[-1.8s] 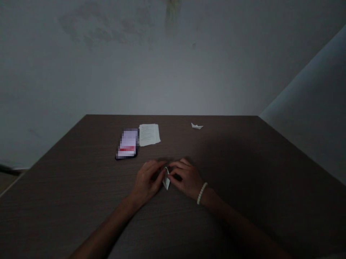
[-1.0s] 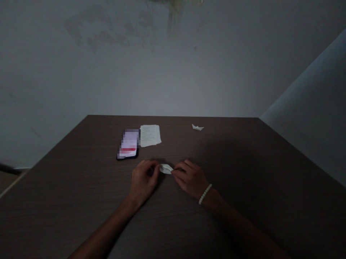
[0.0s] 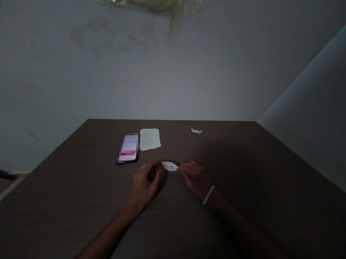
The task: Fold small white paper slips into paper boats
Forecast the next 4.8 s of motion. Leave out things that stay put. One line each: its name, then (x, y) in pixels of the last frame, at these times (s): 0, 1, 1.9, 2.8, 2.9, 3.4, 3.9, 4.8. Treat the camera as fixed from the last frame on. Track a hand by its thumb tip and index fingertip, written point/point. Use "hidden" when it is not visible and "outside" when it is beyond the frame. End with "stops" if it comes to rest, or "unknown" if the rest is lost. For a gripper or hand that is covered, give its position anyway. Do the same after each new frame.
small white paper boat: (170, 166) (196, 136) (192, 136) (196, 137) stops
white printed paper slip: (150, 139) (150, 139) (150, 139) (150, 139) (150, 139) (149, 140) (149, 141) (165, 164)
left hand: (160, 171)/(159, 165) (160, 172)/(162, 169) (155, 171)/(158, 169) (152, 173)/(155, 174) (153, 173)/(155, 174) (153, 173)/(156, 173) (153, 174)/(155, 175) (152, 169)/(156, 167)
right hand: (180, 171)/(177, 173) (203, 136)/(201, 136) (194, 137)/(192, 137) (156, 149)/(152, 140) (156, 149)/(152, 141) (155, 149)/(152, 143) (154, 147)/(153, 144) (177, 171)/(173, 172)

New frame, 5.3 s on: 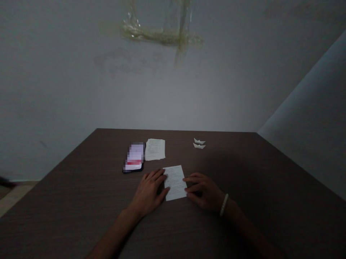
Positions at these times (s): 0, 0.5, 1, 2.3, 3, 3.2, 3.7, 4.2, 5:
white printed paper slip: (175, 182) (177, 186) (177, 188) stops
left hand: (167, 188)/(168, 177) (169, 191)/(170, 181) (168, 188)/(169, 176) (168, 189)/(172, 175) (164, 181)/(166, 180) (163, 179)/(164, 181) (174, 201)/(174, 174) (174, 201)/(178, 186) (173, 197)/(178, 181)
right hand: (188, 195)/(185, 195) (185, 182)/(182, 170) (184, 184)/(182, 170) (183, 183)/(184, 173) (183, 179)/(184, 177) (183, 179)/(185, 179) (183, 179)/(183, 180) (187, 177)/(184, 179) (188, 181)/(181, 179)

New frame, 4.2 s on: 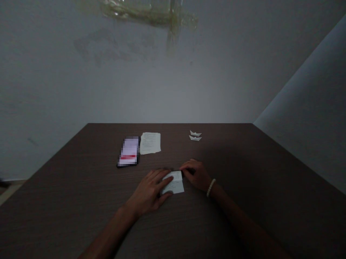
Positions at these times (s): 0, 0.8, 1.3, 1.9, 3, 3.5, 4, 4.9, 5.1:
left hand: (169, 193)/(174, 179) (168, 190)/(173, 174) (167, 185)/(168, 167) (160, 171)/(159, 169) (156, 170)/(157, 168) (167, 185)/(166, 170) (169, 188)/(171, 180) (171, 193)/(175, 182) (171, 193)/(176, 182)
right hand: (183, 169)/(179, 172) (183, 173)/(177, 171) (180, 171)/(179, 171) (180, 170)/(180, 171) (179, 172)/(179, 172) (179, 171)/(179, 171) (180, 171)/(178, 171) (179, 176)/(178, 176) (180, 176)/(178, 176)

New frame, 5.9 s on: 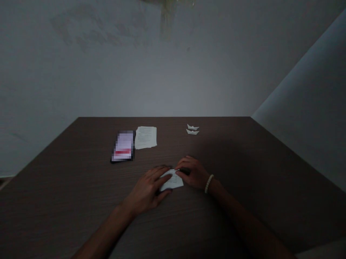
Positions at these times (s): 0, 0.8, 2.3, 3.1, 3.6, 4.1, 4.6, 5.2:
white printed paper slip: (172, 180) (174, 181) (174, 183) (174, 186) stops
left hand: (168, 190)/(174, 176) (169, 191)/(176, 180) (170, 194)/(175, 185) (172, 196)/(174, 185) (172, 196)/(174, 187) (172, 196)/(173, 188) (167, 195)/(174, 188) (162, 189)/(174, 179)
right hand: (177, 172)/(175, 171) (176, 175)/(175, 174) (179, 178)/(176, 175) (177, 181)/(176, 177) stops

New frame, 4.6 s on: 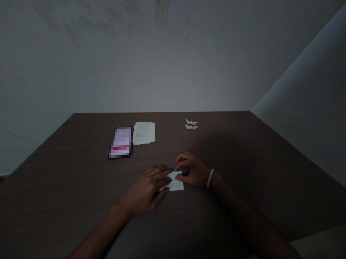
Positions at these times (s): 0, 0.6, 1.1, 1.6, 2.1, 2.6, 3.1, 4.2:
left hand: (166, 189)/(174, 183) (162, 184)/(173, 174) (162, 185)/(172, 176) (162, 185)/(171, 176) (162, 185)/(171, 175) stops

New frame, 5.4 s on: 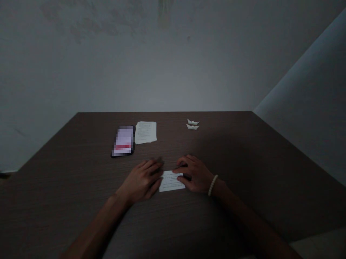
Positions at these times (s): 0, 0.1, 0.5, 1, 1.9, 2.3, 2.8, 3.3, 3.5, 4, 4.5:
white printed paper slip: (172, 181) (172, 180) (172, 181) (171, 181) (170, 181) (172, 181) (172, 180) (173, 180) (175, 179) (177, 178) (178, 177)
left hand: (160, 179)/(163, 175) (160, 179)/(165, 173) (158, 181)/(169, 171) (160, 181)/(169, 173) (161, 181)/(169, 173) (160, 181)/(169, 172) (160, 181)/(168, 173) (162, 182)/(170, 171) (164, 183)/(173, 171) (168, 185)/(174, 170) (165, 189)/(170, 178)
right hand: (178, 179)/(173, 172) (178, 179)/(173, 172) (179, 179)/(171, 172) (174, 171)/(174, 172) (175, 169)/(175, 169) (180, 169)/(179, 168) (183, 169)/(182, 168) (180, 167)/(180, 167) (179, 165)/(180, 165) (176, 162)/(179, 160) (175, 162)/(179, 160)

